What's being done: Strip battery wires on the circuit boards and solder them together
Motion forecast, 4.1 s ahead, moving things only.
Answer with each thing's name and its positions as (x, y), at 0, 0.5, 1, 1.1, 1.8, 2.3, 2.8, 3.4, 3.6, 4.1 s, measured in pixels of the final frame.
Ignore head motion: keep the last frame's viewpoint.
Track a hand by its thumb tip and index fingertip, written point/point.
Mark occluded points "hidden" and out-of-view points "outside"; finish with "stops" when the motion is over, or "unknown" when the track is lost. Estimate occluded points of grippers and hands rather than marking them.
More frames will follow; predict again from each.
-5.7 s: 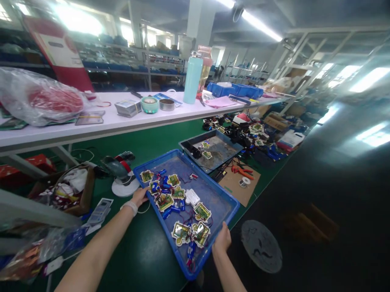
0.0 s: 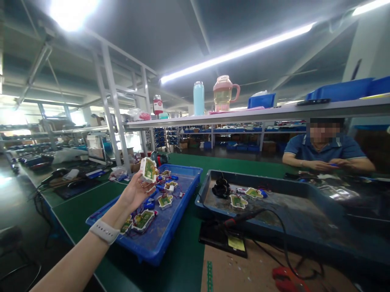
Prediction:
circuit board in white housing with battery: (149, 170) (187, 197) (218, 250) (220, 252) (227, 260) (212, 271) (209, 272) (196, 271) (202, 274) (201, 282)
left hand: (142, 172)/(153, 175) (174, 196)/(193, 197) (205, 245)/(228, 256) (207, 247)/(230, 260) (219, 258)/(226, 255) (196, 257)/(218, 278) (193, 260)/(214, 274) (184, 267)/(202, 275) (189, 268)/(205, 273) (190, 273)/(208, 286)

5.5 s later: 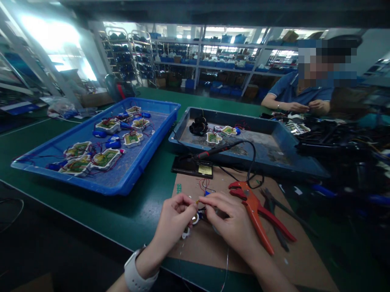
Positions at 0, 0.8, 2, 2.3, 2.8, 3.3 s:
circuit board in white housing with battery: (190, 220) (190, 217) (185, 212) (183, 213) stops
left hand: (200, 204)/(196, 209) (203, 206)/(199, 210) (189, 215)/(193, 212) (186, 215)/(191, 213) (185, 221)/(193, 221) (187, 222)/(191, 226)
right hand: (209, 205)/(197, 202) (210, 206)/(197, 205) (259, 228)/(272, 206) (262, 231)/(269, 208) (269, 239)/(263, 217) unknown

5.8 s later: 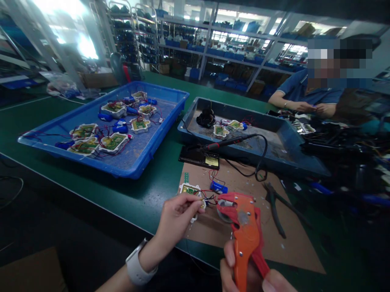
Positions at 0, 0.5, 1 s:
orange wire stripper: (245, 231) (269, 229) (294, 227)
left hand: (200, 202)/(203, 203) (201, 199)/(200, 199) (195, 196)/(195, 193)

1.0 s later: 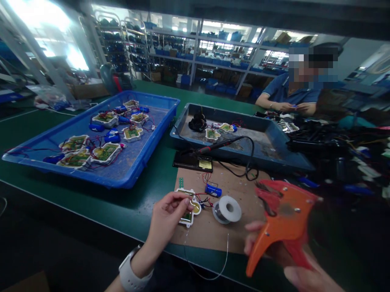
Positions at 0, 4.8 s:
right hand: (279, 260)/(250, 231) (176, 21)/(178, 25)

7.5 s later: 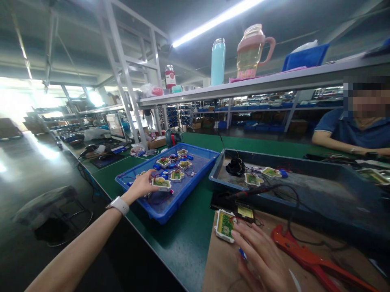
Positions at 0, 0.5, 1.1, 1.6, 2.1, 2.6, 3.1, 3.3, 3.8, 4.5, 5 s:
circuit board in white housing with battery: (161, 183) (153, 148) (142, 146) (129, 87) (185, 156) (194, 231) (197, 240) (199, 240) (196, 240) (205, 251) (207, 251)
left hand: (159, 185)/(156, 171) (148, 162)/(135, 150) (137, 148)/(141, 151) (119, 97)/(131, 100) (168, 150)/(184, 152) (194, 213)/(198, 210) (200, 247)/(194, 246) (200, 243)/(197, 244) (194, 240)/(196, 238) (206, 244)/(211, 245) (211, 247)/(216, 250)
right hand: (245, 250)/(232, 234) (245, 250)/(236, 230) (243, 255)/(233, 232) (240, 251)/(232, 230) (248, 248)/(242, 227) (235, 246)/(227, 228) (223, 234)/(223, 236) (222, 236)/(222, 238) (227, 233)/(230, 239) (214, 244)/(210, 239) (214, 244)/(216, 248)

